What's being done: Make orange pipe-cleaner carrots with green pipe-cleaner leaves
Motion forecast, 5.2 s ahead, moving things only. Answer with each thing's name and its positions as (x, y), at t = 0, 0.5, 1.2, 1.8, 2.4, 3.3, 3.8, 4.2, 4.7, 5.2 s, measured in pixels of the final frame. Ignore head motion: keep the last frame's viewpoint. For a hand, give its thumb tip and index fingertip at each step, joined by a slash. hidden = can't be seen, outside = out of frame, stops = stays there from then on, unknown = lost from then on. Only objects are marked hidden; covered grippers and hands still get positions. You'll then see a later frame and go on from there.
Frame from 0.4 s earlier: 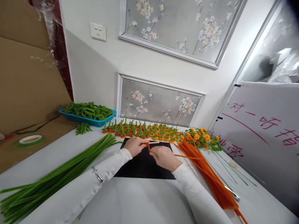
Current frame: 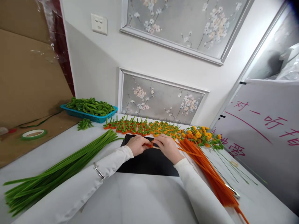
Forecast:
thin wooden stick: (152, 147) (154, 145) (150, 145) (153, 150) (157, 149) (154, 140) (154, 143) (155, 145) stops
left hand: (149, 146)/(152, 146) (151, 147)/(153, 146) (148, 148)/(151, 145) (149, 152)/(153, 152) (153, 150)/(156, 146) (151, 140)/(154, 139) (152, 145)/(154, 148) (152, 147)/(154, 146) (155, 149)/(154, 150) (156, 148)/(156, 148)
right hand: (154, 141)/(152, 142) (155, 147)/(155, 151) (154, 149)/(153, 152) (156, 144)/(153, 146) (156, 146)/(159, 153) (155, 145)/(155, 151) (155, 143)/(155, 147) (155, 143)/(154, 147) (157, 145)/(157, 150) (157, 144)/(157, 148)

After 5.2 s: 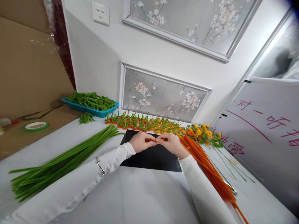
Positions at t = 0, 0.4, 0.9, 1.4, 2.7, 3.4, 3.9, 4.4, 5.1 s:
thin wooden stick: (156, 143) (156, 142) (159, 144) (156, 142) (157, 138) (153, 133) (154, 133) (154, 137) (158, 139)
left hand: (156, 144)/(156, 144) (155, 142)/(156, 142) (158, 144)/(157, 145) (155, 143)/(157, 144) (156, 142)/(158, 140) (151, 134)/(153, 132) (151, 135)/(153, 132) (151, 138)/(154, 140) (155, 139)/(158, 139)
right hand: (158, 140)/(157, 144) (157, 139)/(159, 145) (160, 144)/(162, 144) (159, 139)/(157, 136) (157, 140)/(156, 133) (156, 143)/(158, 148) (157, 142)/(159, 147) (157, 140)/(155, 141) (159, 141)/(161, 148)

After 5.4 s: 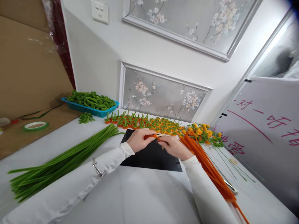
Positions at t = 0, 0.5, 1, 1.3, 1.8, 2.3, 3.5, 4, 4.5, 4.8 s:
orange pipe cleaner: (155, 136) (155, 138) (158, 141) (155, 137) (155, 139) (157, 141) (154, 139) (158, 142) (154, 138) (154, 137)
thin wooden stick: (157, 136) (156, 137) (159, 142) (158, 137) (155, 135) (159, 142) (156, 137) (159, 144) (157, 137) (156, 135)
left hand: (154, 138)/(158, 133) (153, 138)/(156, 137) (156, 143)/(160, 143) (155, 139)/(159, 137) (151, 137)/(156, 135) (154, 143)/(159, 142) (151, 139)/(156, 136) (154, 143)/(159, 144) (153, 141)/(157, 135) (153, 141)/(158, 134)
right hand: (160, 142)/(161, 147) (159, 139)/(157, 141) (162, 134)/(162, 137) (162, 140)/(162, 147) (159, 145)/(162, 150) (162, 136)/(160, 137) (160, 141)/(159, 145) (162, 136)/(161, 137) (160, 141)/(160, 146) (158, 135)/(158, 142)

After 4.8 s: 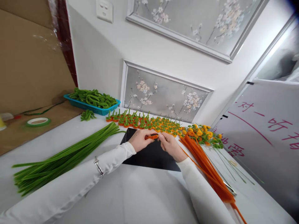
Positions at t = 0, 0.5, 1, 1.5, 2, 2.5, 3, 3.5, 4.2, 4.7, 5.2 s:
orange pipe cleaner: (155, 136) (154, 136) (154, 137) (153, 139) (156, 142) (155, 138) (154, 140) (156, 143) (155, 138) (154, 139) (156, 140)
thin wooden stick: (156, 134) (156, 135) (151, 131) (153, 139) (157, 144) (158, 138) (155, 138) (157, 145) (156, 135) (155, 136) (157, 142)
left hand: (153, 140)/(158, 133) (155, 138)/(158, 139) (151, 134)/(153, 133) (152, 140)/(155, 140) (154, 145)/(156, 145) (155, 140)/(158, 137) (152, 139)/(156, 139) (155, 145)/(157, 146) (153, 138)/(157, 134) (150, 137)/(155, 135) (153, 142)/(157, 141)
right hand: (159, 134)/(159, 141) (158, 134)/(158, 143) (158, 142)/(159, 148) (157, 140)/(153, 140) (161, 137)/(159, 139) (159, 142)/(160, 148) (159, 142)/(157, 145) (160, 137)/(160, 140) (159, 144)/(159, 149) (158, 142)/(157, 146) (161, 136)/(159, 137)

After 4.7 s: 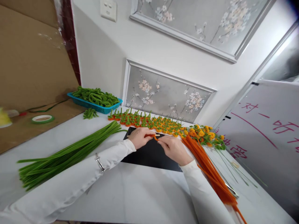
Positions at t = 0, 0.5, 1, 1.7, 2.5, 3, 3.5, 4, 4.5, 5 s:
thin wooden stick: (156, 135) (159, 141) (160, 140) (157, 133) (153, 139) (160, 141) (156, 131) (154, 136) (157, 138) (154, 133)
left hand: (152, 137)/(156, 135) (155, 141)/(158, 140) (156, 142)/(159, 139) (156, 133)/(156, 140) (154, 140)/(157, 140) (157, 142)/(160, 139) (156, 133)/(159, 132) (155, 139)/(159, 138) (158, 140)/(162, 138) (157, 136)/(160, 131)
right hand: (160, 142)/(158, 145) (163, 136)/(161, 137) (162, 139)/(163, 146) (161, 140)/(160, 145) (161, 137)/(158, 138) (161, 137)/(164, 146) (160, 138)/(159, 144) (162, 136)/(159, 137) (163, 135)/(165, 145) (161, 139)/(160, 143)

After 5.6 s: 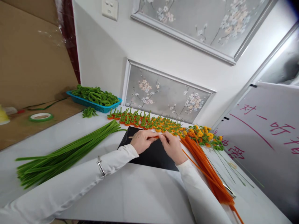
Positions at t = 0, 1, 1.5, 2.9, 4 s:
thin wooden stick: (143, 137) (142, 138) (152, 139) (150, 139) (150, 140)
left hand: (157, 138)/(161, 135) (158, 139)/(157, 143) (157, 141)/(156, 146) (151, 140)/(152, 143) (153, 140)/(152, 142)
right hand: (160, 135)/(161, 141) (160, 137)/(158, 141) (161, 139)/(159, 143) (159, 140)/(156, 140) (158, 139)/(160, 147)

